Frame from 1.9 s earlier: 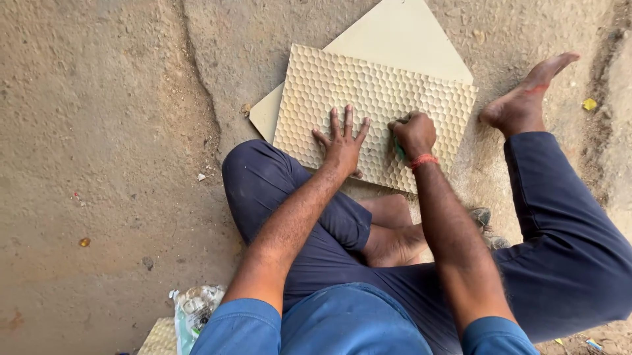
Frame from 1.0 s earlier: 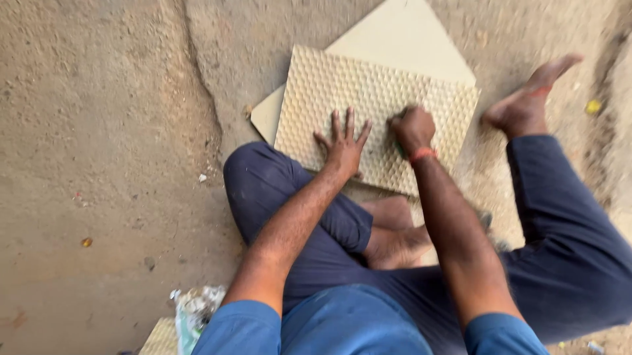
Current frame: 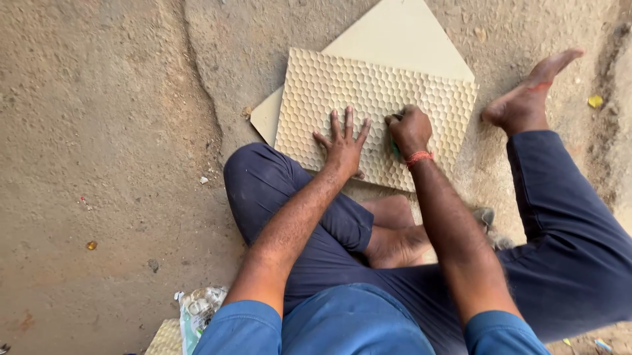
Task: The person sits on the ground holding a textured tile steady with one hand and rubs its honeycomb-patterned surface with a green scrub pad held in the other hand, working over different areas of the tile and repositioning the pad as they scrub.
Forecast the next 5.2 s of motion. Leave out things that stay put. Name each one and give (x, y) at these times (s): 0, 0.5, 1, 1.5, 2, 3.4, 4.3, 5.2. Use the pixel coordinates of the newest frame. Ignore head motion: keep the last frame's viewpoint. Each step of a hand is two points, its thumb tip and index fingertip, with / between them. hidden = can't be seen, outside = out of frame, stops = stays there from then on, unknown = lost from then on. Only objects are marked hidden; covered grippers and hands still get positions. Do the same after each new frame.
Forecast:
right hand: (386, 119)/(398, 121) (387, 119)/(397, 120) (386, 129)/(396, 128) (389, 120)/(399, 120) (383, 124)/(395, 124) (378, 116)/(391, 117) (378, 108)/(390, 109) (375, 115)/(386, 117)

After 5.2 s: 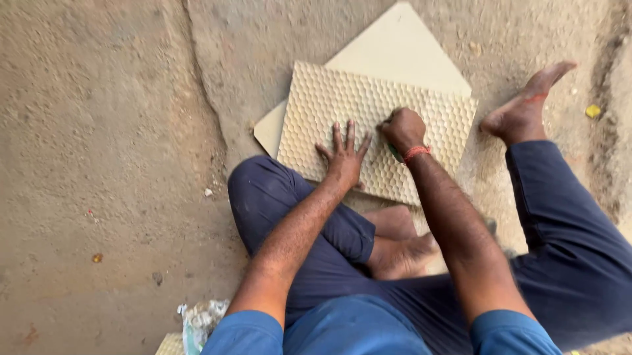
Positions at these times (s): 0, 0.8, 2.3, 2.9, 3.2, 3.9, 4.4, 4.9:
green scrub pad: (394, 145) (443, 163) (367, 157) (359, 148) (359, 147) (355, 143) (356, 140) (352, 137)
left hand: (364, 185)/(369, 129) (363, 187)/(370, 126) (373, 157)/(371, 141) (374, 151)/(384, 140) (374, 149)/(382, 134) (369, 147)/(383, 133) (371, 142)/(381, 132) (366, 142)/(376, 130)
right hand: (378, 125)/(389, 127) (451, 138)/(471, 142) (570, 98)/(518, 114) (534, 164)/(541, 137) (552, 159)/(557, 125) (556, 153)/(564, 129) (561, 157)/(571, 128) (559, 160)/(574, 133)

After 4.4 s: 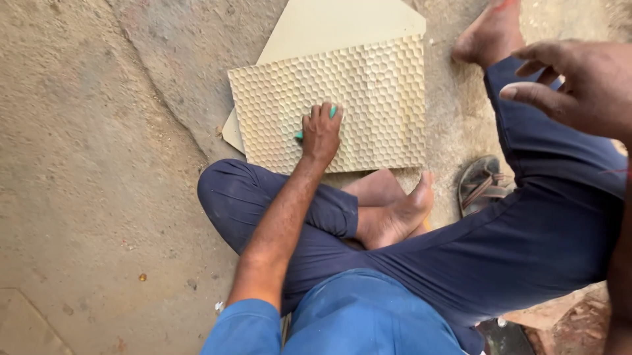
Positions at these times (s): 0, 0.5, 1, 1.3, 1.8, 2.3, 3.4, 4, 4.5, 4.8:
right hand: (507, 96)/(520, 54) (507, 99)/(526, 58) (509, 98)/(524, 59) (507, 101)/(523, 61) (504, 104)/(521, 68) (515, 90)/(528, 52) (520, 91)/(534, 54) (522, 90)/(539, 50) (523, 93)/(541, 51) (518, 91)/(537, 51)

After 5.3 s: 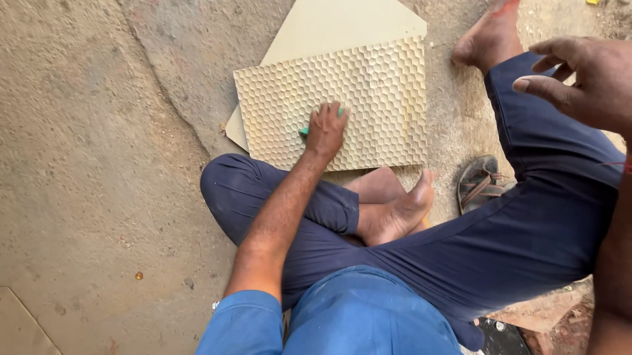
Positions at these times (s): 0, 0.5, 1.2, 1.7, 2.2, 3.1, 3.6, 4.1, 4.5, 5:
left hand: (337, 124)/(345, 114) (329, 117)/(342, 104) (333, 123)/(345, 103) (341, 117)/(345, 102) (341, 113)/(344, 102) (336, 118)/(344, 100) (336, 113)/(343, 105) (333, 117)/(346, 103) (338, 109)/(346, 100) (340, 119)/(345, 106)
right hand: (517, 89)/(537, 50) (525, 95)/(543, 56) (520, 98)/(532, 59) (462, 131)/(471, 100) (449, 130)/(460, 96) (449, 133)/(461, 99) (453, 131)/(463, 96) (456, 132)/(469, 100) (459, 132)/(474, 97) (464, 130)/(474, 94)

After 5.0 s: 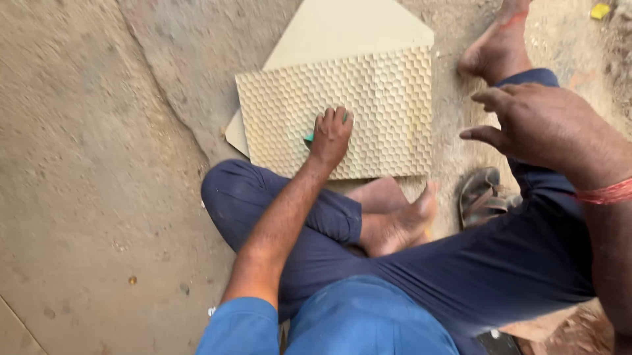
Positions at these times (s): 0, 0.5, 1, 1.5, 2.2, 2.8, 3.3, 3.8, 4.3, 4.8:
green scrub pad: (325, 129) (323, 113) (323, 120) (310, 121) (314, 115) (316, 116) (317, 120) (316, 119) (312, 115) (318, 122)
left hand: (341, 121)/(347, 108) (336, 115)/(344, 107) (339, 119)/(349, 108) (329, 109)/(334, 99) (329, 118)/(337, 111) (329, 119)/(340, 107) (332, 119)/(341, 108) (327, 116)/(337, 105) (324, 117)/(338, 105) (330, 122)/(339, 102)
right hand: (470, 137)/(481, 101) (472, 127)/(486, 86) (482, 133)/(496, 99) (482, 134)/(501, 96) (480, 131)/(499, 92) (482, 132)/(500, 90) (485, 129)/(507, 92) (480, 133)/(496, 90) stops

